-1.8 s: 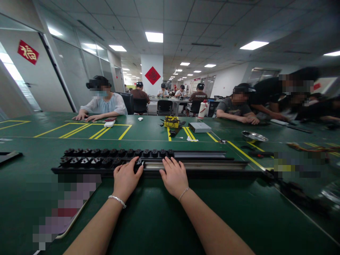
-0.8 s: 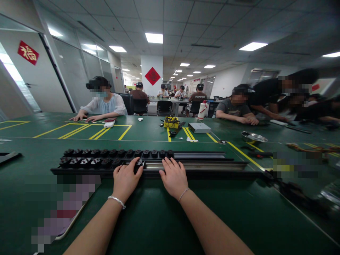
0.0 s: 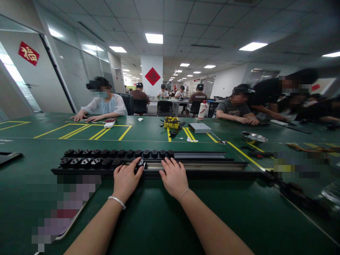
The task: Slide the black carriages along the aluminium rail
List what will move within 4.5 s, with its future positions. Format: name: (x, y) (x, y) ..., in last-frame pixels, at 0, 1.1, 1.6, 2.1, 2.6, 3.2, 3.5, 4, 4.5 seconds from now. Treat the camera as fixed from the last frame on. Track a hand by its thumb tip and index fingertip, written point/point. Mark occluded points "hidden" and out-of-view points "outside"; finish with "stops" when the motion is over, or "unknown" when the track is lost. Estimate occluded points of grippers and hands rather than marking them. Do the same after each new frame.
black carriage block with silver top: (141, 164) (142, 164) (142, 163) (142, 163) (143, 163) (145, 164) (145, 164) (146, 164) (148, 163)

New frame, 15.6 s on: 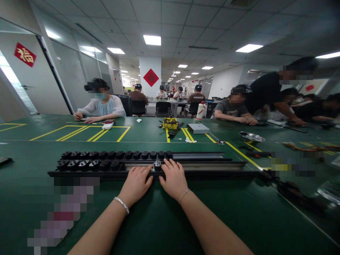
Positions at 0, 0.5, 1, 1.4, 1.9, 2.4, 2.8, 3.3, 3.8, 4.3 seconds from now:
right hand: (160, 176)/(160, 168) (161, 176)/(160, 168) (161, 176)/(160, 168) (161, 176)/(161, 168) (161, 176)/(161, 168) (163, 176)/(162, 167) (165, 177)/(163, 166) (169, 179)/(164, 166) stops

